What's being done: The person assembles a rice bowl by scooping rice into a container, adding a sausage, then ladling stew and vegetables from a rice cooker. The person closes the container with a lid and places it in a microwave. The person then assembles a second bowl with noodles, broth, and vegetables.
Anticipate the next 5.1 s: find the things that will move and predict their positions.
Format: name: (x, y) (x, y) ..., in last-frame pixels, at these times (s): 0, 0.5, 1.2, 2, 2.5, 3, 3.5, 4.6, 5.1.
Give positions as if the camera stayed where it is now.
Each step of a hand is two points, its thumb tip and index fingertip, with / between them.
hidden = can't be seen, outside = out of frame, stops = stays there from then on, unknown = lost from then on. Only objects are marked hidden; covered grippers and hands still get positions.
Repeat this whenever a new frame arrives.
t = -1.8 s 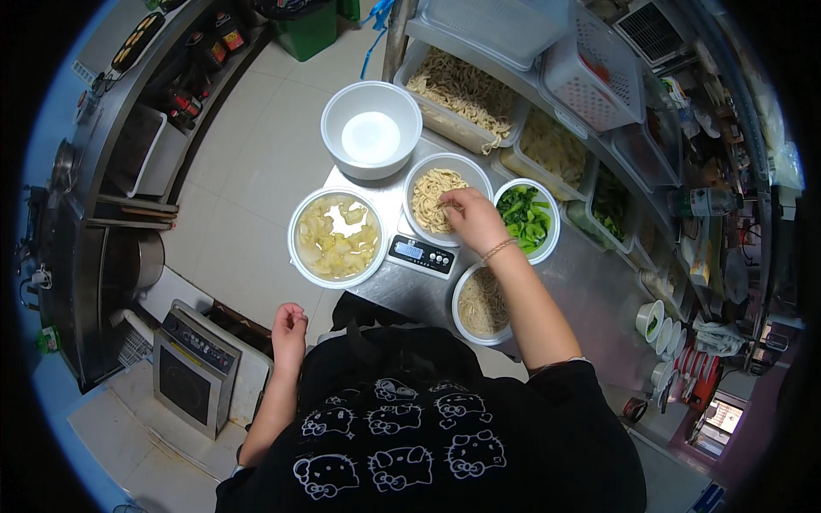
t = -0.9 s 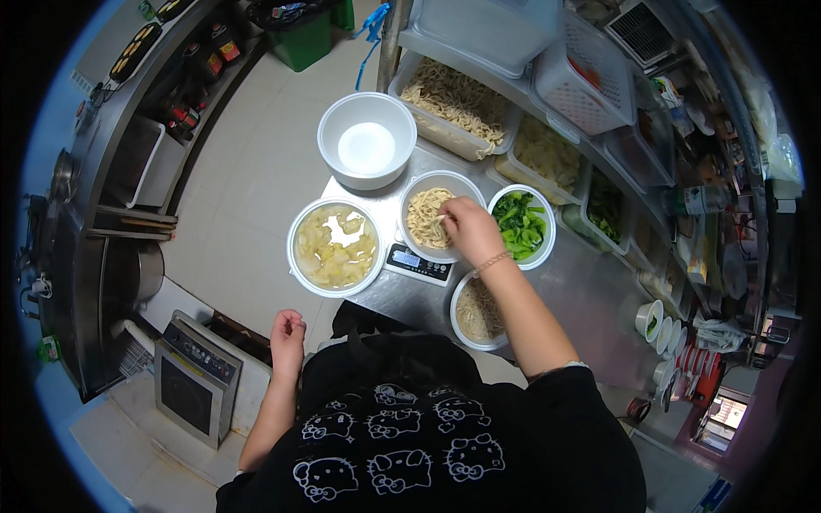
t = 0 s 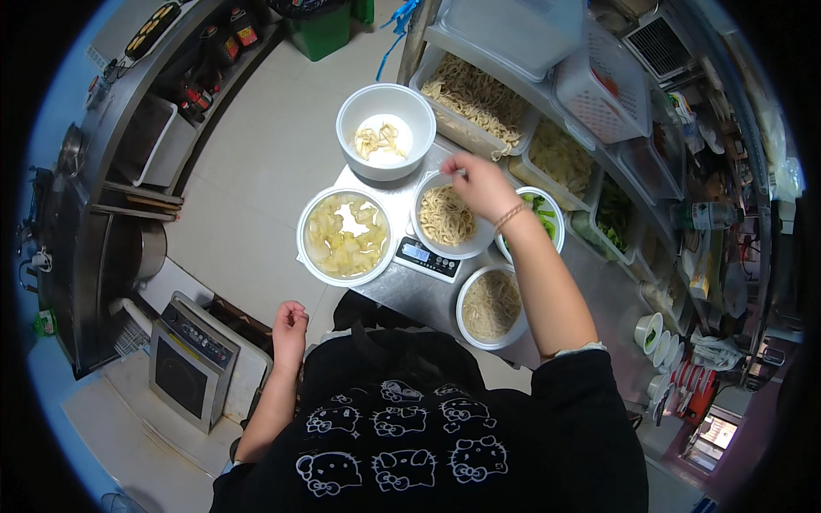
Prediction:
handful of pale cabbage pieces: hidden hidden hidden hidden hidden (328, 240) (332, 233) (442, 216) (439, 214)
left hand: (305, 314)/(303, 310) (310, 308)/(308, 302) (306, 306)/(304, 301) (311, 309)/(307, 300) (307, 314)/(303, 305) (319, 284)/(319, 262) (312, 287)/(312, 266) (308, 292)/(310, 275) unknown
right hand: (451, 180)/(441, 165) (470, 210)/(469, 206) (456, 172)/(445, 154) (416, 222)/(410, 204) (327, 260)/(322, 218) (338, 255)/(327, 231) (342, 237)/(331, 221) (464, 223)/(461, 212) (462, 226)/(448, 207)

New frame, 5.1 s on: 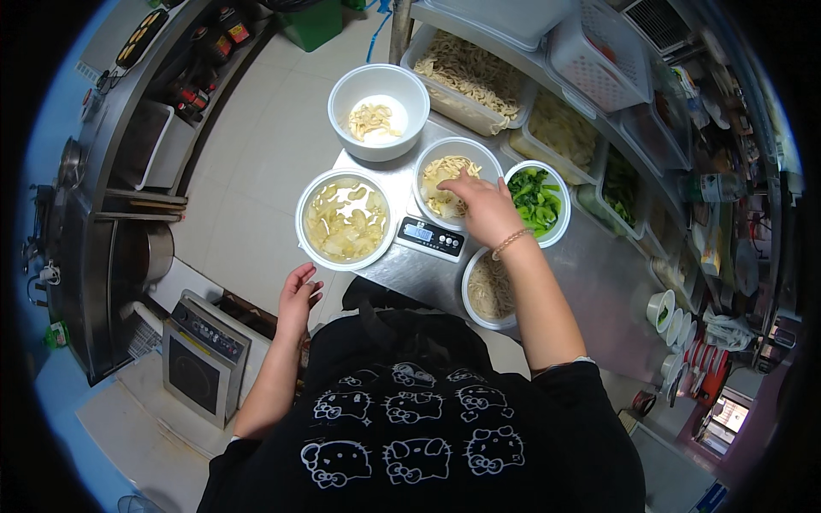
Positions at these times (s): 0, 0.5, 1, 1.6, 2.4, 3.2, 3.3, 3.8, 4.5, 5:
bunch of leafy greens: hidden hidden hidden (524, 204) (455, 177) stops
green vegetable leaf: hidden hidden hidden hidden (530, 189) (557, 193) (547, 182) (432, 166) stops
right hand: (463, 203)/(447, 184) (356, 241)/(345, 233) (452, 208)/(449, 187) (524, 215)/(528, 199) (521, 204)/(524, 180) (570, 192)/(571, 183) (554, 179)/(556, 167) (520, 220)/(519, 204) (550, 206)/(552, 200) (458, 184)/(456, 164)

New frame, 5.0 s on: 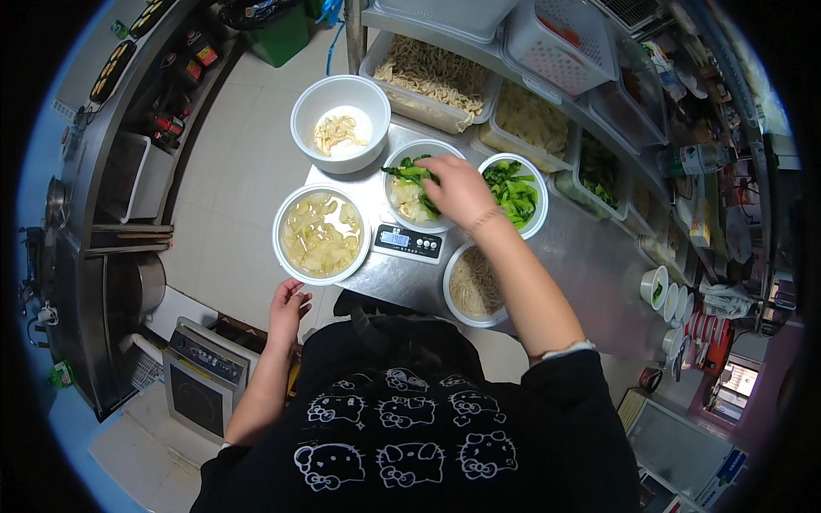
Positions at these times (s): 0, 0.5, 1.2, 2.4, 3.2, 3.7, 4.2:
right hand: (428, 186)/(424, 167) (399, 178)/(398, 174) (383, 175)/(383, 167) (365, 221)/(364, 206) (469, 297)/(484, 260) (472, 280)/(471, 267) (473, 303)/(476, 277)

